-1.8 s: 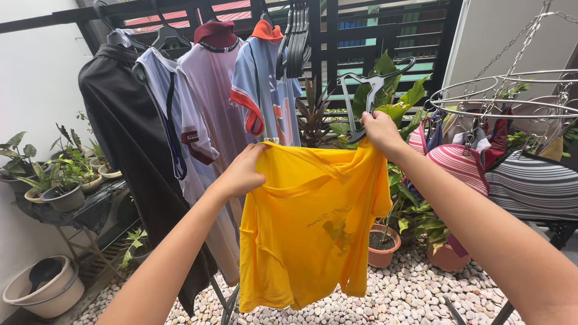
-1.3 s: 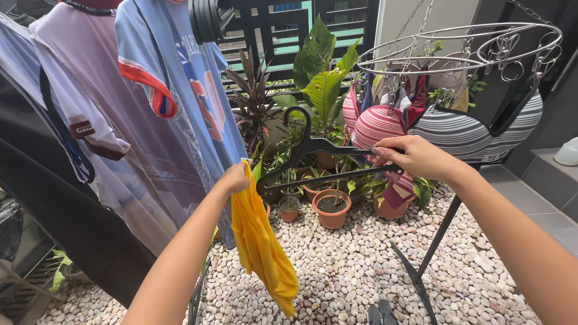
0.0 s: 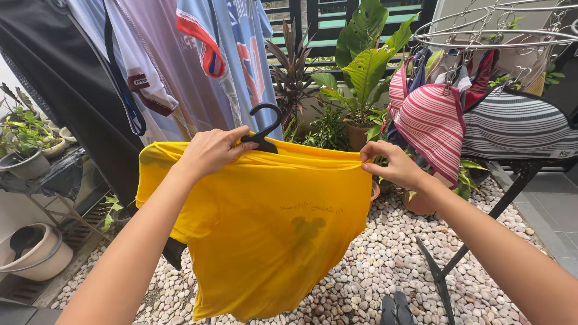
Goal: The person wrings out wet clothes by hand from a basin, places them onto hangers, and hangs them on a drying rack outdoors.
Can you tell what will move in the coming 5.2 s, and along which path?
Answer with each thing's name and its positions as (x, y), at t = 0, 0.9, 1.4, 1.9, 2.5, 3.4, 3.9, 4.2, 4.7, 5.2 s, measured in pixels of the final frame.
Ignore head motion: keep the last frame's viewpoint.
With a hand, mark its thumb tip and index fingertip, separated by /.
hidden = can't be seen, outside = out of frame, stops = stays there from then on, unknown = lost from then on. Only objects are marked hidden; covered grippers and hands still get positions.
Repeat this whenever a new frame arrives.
yellow T-shirt: (266, 226) (279, 208) (311, 210) (308, 197) (330, 202) (329, 189) (352, 150) (336, 86) (314, 68) (329, 79)
black plastic hanger: (261, 144) (281, 126) (315, 126) (332, 117) (336, 119) (344, 95) (355, 22) outside outside outside
left hand: (255, 144)/(242, 136) (269, 130)/(264, 122) (246, 169)/(256, 127) (265, 157)/(272, 135) (267, 129)/(271, 131) (280, 118)/(281, 118) (265, 89)/(272, 72) (253, 84)/(259, 74) (240, 75)/(242, 54) (311, 126)/(319, 123)
right hand: (360, 172)/(361, 163) (331, 140)/(322, 125) (339, 141)/(342, 124) (358, 139)/(360, 122) (374, 137)/(371, 126) (373, 114)/(375, 108) (386, 43)/(383, 33) outside outside (386, 37)/(373, 42)

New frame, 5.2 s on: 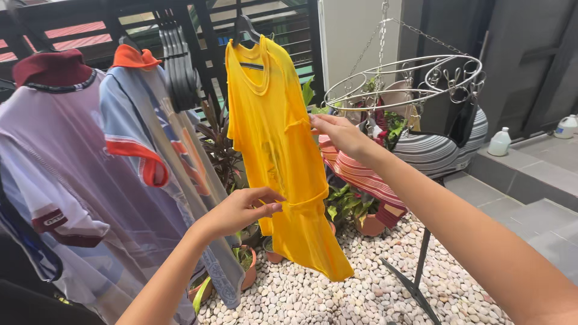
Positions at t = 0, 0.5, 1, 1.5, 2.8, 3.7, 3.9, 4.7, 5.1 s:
left hand: (277, 206)/(281, 200) (489, 306)/(484, 301) outside outside outside outside outside outside outside
right hand: (317, 116)/(305, 119) (576, 322)/(563, 302) outside outside outside outside outside outside outside

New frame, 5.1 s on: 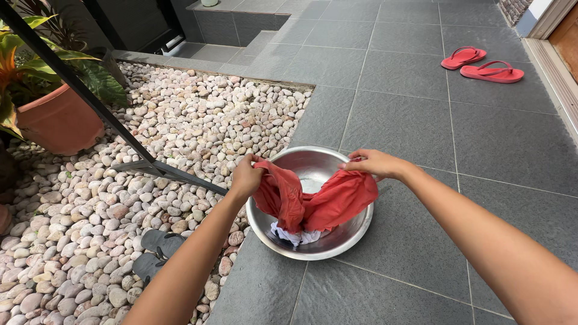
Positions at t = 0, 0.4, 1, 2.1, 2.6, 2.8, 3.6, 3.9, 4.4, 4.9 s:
red garment: (309, 203) (300, 197) (304, 198) (317, 144) (307, 148) (313, 166) (239, 172) (229, 194) (196, 258) (115, 250)
left hand: (259, 164)/(258, 162) (275, 162)/(276, 158) (246, 170)/(252, 169) (307, 185)/(272, 123) (259, 152)/(261, 148) (257, 156)/(246, 148) (192, 126)/(198, 133) (173, 131)/(206, 126) (105, 218)/(114, 229) (78, 308)/outside
right hand: (342, 163)/(352, 157) (326, 166)/(321, 158) (330, 189)/(326, 149) (346, 105)/(322, 109) (386, 105)/(359, 98) (371, 143)/(358, 149) (259, 192)/(267, 140) (224, 187)/(226, 178) (151, 257)/(150, 249) (6, 245)/(18, 263)

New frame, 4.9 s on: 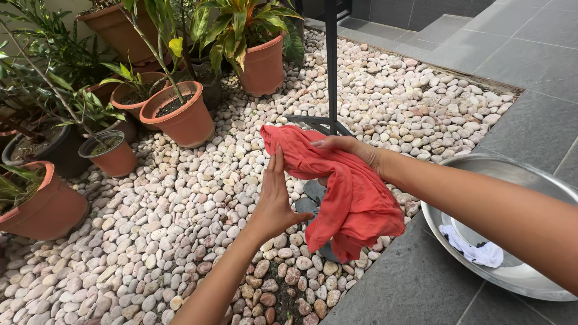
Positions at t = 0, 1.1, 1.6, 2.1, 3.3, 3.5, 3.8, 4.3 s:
red garment: (341, 185) (290, 218) (302, 245) (273, 197) (284, 226) (298, 247) (318, 256) (261, 227)
left hand: (313, 217)/(276, 149) (272, 243)/(220, 208) (233, 231)/(225, 222) (248, 252)/(239, 251) (232, 259)/(213, 210) (207, 243)/(231, 224) (250, 248)/(253, 248) (241, 256)/(231, 254)
right hand: (314, 141)/(301, 160) (286, 189)/(274, 202) (290, 229)/(261, 258) (259, 219)/(229, 208) (262, 212)/(258, 217) (269, 242)/(268, 254) (307, 269)/(296, 275) (264, 233)/(241, 200)

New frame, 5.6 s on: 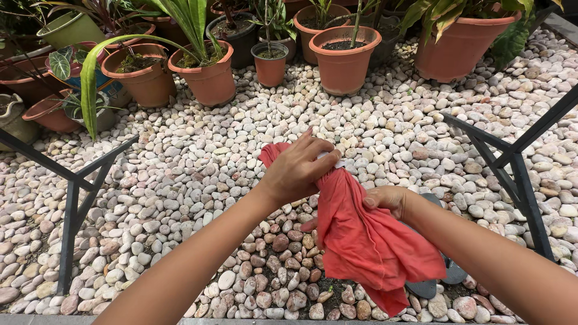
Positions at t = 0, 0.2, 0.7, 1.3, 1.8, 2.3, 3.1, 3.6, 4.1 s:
red garment: (350, 217) (336, 226) (316, 201) (320, 217) (326, 227) (363, 203) (327, 187) (326, 198) (343, 204)
left hand: (327, 172)/(336, 158) (320, 176)/(329, 157) (313, 220)/(309, 217) (334, 213)/(334, 214) (334, 206)/(305, 187) (339, 221)/(326, 174) (323, 199)/(320, 186) (312, 222)/(317, 207) (306, 163)/(324, 161)
right hand: (368, 202)/(340, 211) (365, 210)/(335, 220) (345, 199)/(341, 179) (334, 182)/(340, 166) (358, 180)/(356, 194) (375, 175)/(368, 184) (336, 196)/(337, 176) (341, 211)/(340, 183) (353, 179)/(327, 192)

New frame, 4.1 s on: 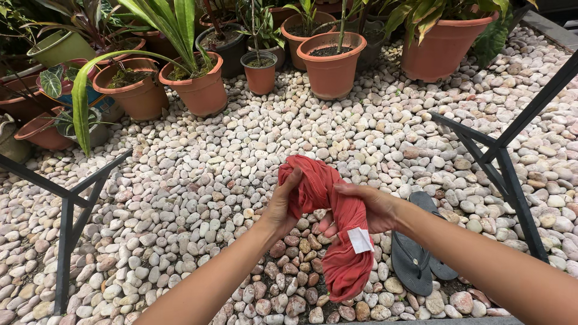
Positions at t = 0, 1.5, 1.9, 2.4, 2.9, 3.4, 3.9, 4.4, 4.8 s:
red garment: (334, 208) (319, 173) (327, 126) (295, 233) (304, 234) (298, 230) (329, 216) (326, 196) (328, 207)
left hand: (296, 170)/(313, 167) (333, 164)/(327, 175) (268, 124)/(280, 140) (325, 184)/(323, 194) (321, 170)/(313, 185) (288, 149)/(290, 179) (274, 136)/(280, 168) (313, 201)/(298, 169) (298, 194)/(305, 171)
right hand: (342, 182)/(318, 197) (318, 149)/(310, 151) (354, 104)/(328, 101) (305, 263)/(298, 236) (305, 248)/(306, 245) (326, 227)/(305, 224) (352, 184)/(314, 201) (321, 167)/(309, 176) (380, 206)/(327, 231)

